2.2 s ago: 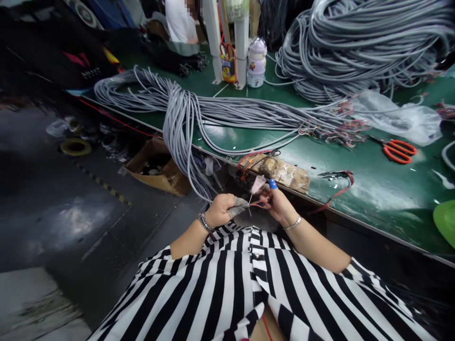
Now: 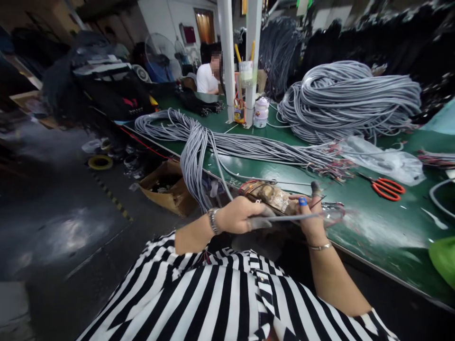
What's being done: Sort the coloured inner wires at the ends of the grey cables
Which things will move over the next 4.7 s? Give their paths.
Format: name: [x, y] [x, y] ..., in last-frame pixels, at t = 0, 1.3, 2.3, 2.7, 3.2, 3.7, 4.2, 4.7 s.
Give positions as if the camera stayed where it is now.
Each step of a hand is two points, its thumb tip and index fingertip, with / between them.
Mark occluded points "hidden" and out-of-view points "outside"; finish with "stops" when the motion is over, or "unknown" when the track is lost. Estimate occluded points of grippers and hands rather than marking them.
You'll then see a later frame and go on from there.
grey cable with coloured inner wires: [264, 220] [243, 227] [235, 236] [233, 237] [222, 241] [203, 223] [205, 222] [208, 220]
left hand: [270, 228]/[270, 224] [249, 231]/[251, 227] [235, 240]/[240, 233] [234, 238]/[239, 235] [224, 241]/[226, 241] [202, 218]/[205, 228] [210, 222]/[215, 228] [203, 221]/[208, 235]

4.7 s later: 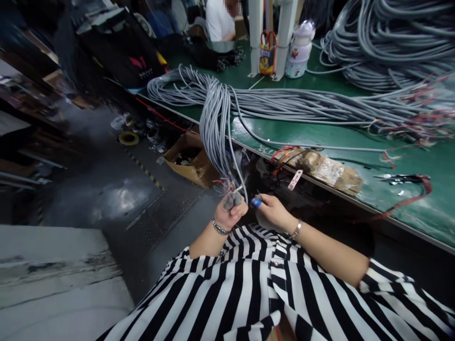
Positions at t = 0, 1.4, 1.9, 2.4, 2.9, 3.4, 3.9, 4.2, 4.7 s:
grey cable with coloured inner wires: [239, 192] [271, 187] [273, 185] [271, 196] [260, 201] [272, 188] [267, 194] [270, 193] [274, 191]
grey cable with coloured inner wires: [283, 145] [283, 145] [283, 145] [283, 145] [283, 145] [283, 145] [283, 145] [297, 129] [296, 129]
left hand: [232, 193]/[237, 207] [278, 189]/[280, 190] [283, 189]/[282, 191] [279, 200]/[280, 203] [266, 204]/[268, 206] [277, 190]/[277, 194] [273, 196]/[273, 200] [275, 194]/[275, 199] [279, 191]/[280, 197]
right hand: [251, 201]/[260, 208] [302, 174]/[299, 184] [306, 167]/[297, 183] [313, 173]/[293, 185] [312, 171]/[295, 185] [306, 171]/[294, 190] [347, 142]/[341, 140] [353, 138]/[354, 127] [311, 181]/[299, 194]

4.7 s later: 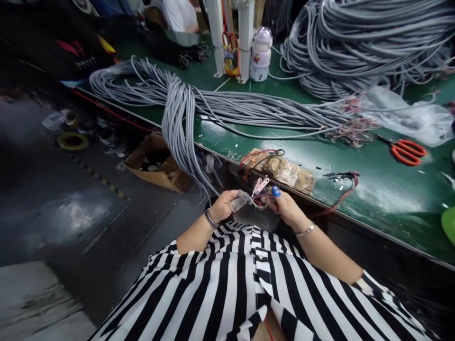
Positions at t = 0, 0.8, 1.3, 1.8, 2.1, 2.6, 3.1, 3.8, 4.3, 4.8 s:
grey cable with coloured inner wires: [243, 199] [244, 200] [235, 215] [238, 216] [239, 215] [235, 221] [238, 201] [246, 195] [237, 211] [228, 217]
left hand: [246, 200]/[249, 203] [248, 202]/[251, 205] [238, 220]/[242, 221] [242, 218]/[244, 222] [243, 217]/[245, 221] [242, 229]/[242, 228] [242, 205]/[245, 206] [251, 198]/[252, 200] [241, 215]/[244, 219] [233, 223]/[236, 224]
right hand: [273, 187]/[265, 198] [272, 180]/[259, 190] [272, 185]/[261, 198] [287, 146]/[285, 149] [278, 149]/[277, 151] [288, 137]/[290, 140] [275, 189]/[270, 203] [266, 175]/[258, 185] [277, 181]/[263, 194] [255, 204]/[254, 211]

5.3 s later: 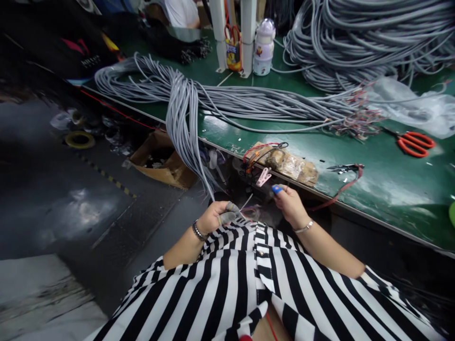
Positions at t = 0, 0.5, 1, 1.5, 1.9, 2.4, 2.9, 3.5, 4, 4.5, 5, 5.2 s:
grey cable with coloured inner wires: [230, 210] [240, 205] [243, 206] [241, 198] [244, 187] [248, 188] [246, 196] [215, 190] [215, 189] [228, 205] hidden hidden
grey cable with coloured inner wires: [262, 131] [262, 131] [262, 131] [262, 131] [262, 131] [262, 131] [262, 131] [262, 131] [262, 131] [262, 131] [265, 129] [271, 136]
left hand: [236, 214]/[237, 215] [251, 212]/[245, 207] [252, 212]/[252, 217] [249, 206]/[251, 202] [252, 191]/[252, 187] [259, 194]/[253, 193] [254, 202]/[253, 201] [223, 190]/[228, 191] [223, 186]/[228, 187] [232, 188]/[226, 178] [263, 138]/[268, 131] [270, 139]/[269, 131]
right hand: [271, 189]/[272, 198] [250, 208]/[249, 206] [259, 205]/[259, 208] [273, 183]/[274, 193] [265, 176]/[264, 185] [270, 168]/[262, 180] [278, 170]/[265, 181] [275, 176]/[265, 190] [273, 179]/[265, 192] [276, 179]/[270, 192] [334, 158]/[319, 165] [328, 160]/[321, 166]

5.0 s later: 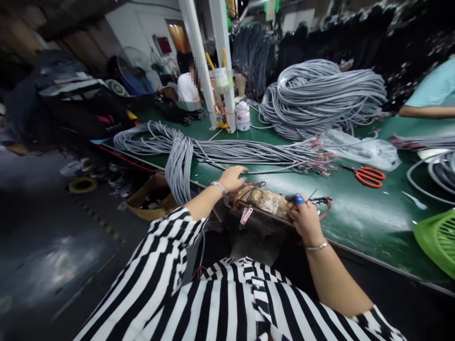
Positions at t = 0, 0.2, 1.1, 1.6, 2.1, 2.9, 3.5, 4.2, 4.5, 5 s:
grey cable with coloured inner wires: [245, 173] [252, 178] [203, 252] [201, 244] [216, 244] [210, 237] [204, 237] [211, 242] [210, 240] [214, 250]
left hand: [245, 180]/[248, 174] [251, 180]/[251, 174] [217, 249]/[220, 250] [213, 242]/[217, 242] [233, 244]/[229, 241] [222, 230]/[221, 231] [211, 234]/[212, 230] [226, 236]/[225, 238] [221, 240]/[219, 235] [225, 253]/[223, 245]
right hand: [296, 196]/[290, 201] [292, 198]/[291, 202] [263, 235]/[260, 233] [221, 246]/[223, 240] [228, 241]/[233, 239] [228, 255]/[226, 254] [234, 239]/[238, 236] [232, 258]/[227, 257] [241, 247]/[239, 241] [228, 243]/[233, 248]

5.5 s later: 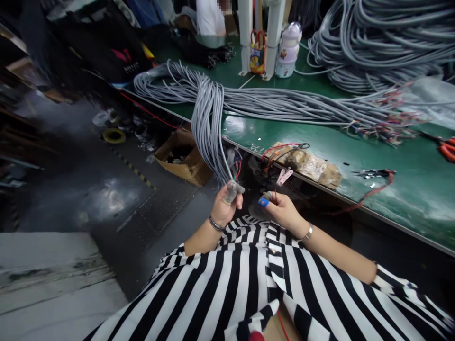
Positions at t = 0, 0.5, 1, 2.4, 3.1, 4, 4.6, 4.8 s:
grey cable with coloured inner wires: [232, 189] [235, 199] [251, 202] [242, 195] [238, 194] [226, 195] stops
left hand: [234, 188]/[240, 192] [242, 200]/[244, 203] [258, 203]/[257, 203] [245, 194]/[248, 200] [244, 194]/[244, 194] [219, 186]/[229, 196] [218, 191]/[224, 203] [217, 187]/[222, 203]
right hand: [258, 202]/[264, 207] [266, 200]/[264, 202] [270, 201]/[275, 195] [254, 199]/[260, 205] [273, 197]/[273, 200] [237, 200]/[239, 200] [237, 178]/[240, 190] [241, 190]/[243, 197]

